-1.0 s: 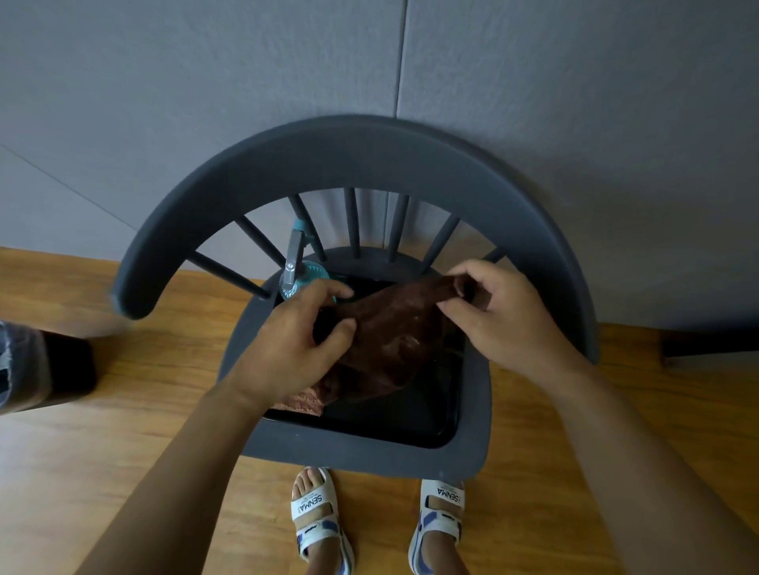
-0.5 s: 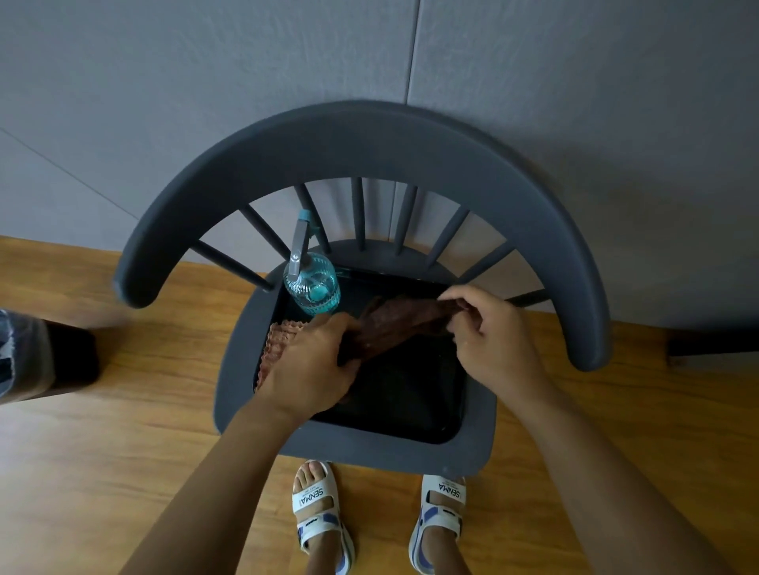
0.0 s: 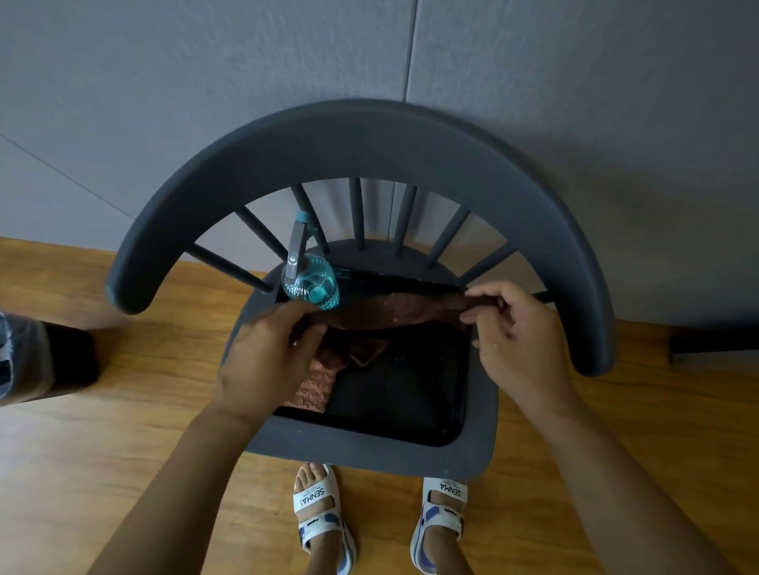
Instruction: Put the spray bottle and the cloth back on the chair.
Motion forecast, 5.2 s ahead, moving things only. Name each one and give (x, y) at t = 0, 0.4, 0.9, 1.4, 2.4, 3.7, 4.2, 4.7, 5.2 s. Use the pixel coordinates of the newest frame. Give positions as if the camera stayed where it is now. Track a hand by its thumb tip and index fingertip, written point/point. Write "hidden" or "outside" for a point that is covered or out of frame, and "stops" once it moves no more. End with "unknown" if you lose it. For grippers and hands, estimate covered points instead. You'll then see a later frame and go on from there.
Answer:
dark brown cloth: (389, 314) (385, 297) (382, 350) (391, 322) (386, 325) (393, 324) (374, 327) (394, 326) (414, 322)
left hand: (317, 329)/(322, 313) (298, 316)/(301, 306) (277, 429)/(304, 403) (340, 322)/(346, 295) (416, 370)/(424, 367) (438, 353)/(436, 343) (357, 330)/(337, 329) (379, 326)/(363, 320) (388, 333)/(394, 291)
right hand: (485, 309)/(466, 297) (476, 306)/(473, 288) (448, 398)/(447, 383) (443, 329)/(455, 284) (427, 327)/(457, 308) (435, 318)/(444, 300) (394, 344)/(389, 315) (418, 346)/(410, 318) (435, 356)/(437, 311)

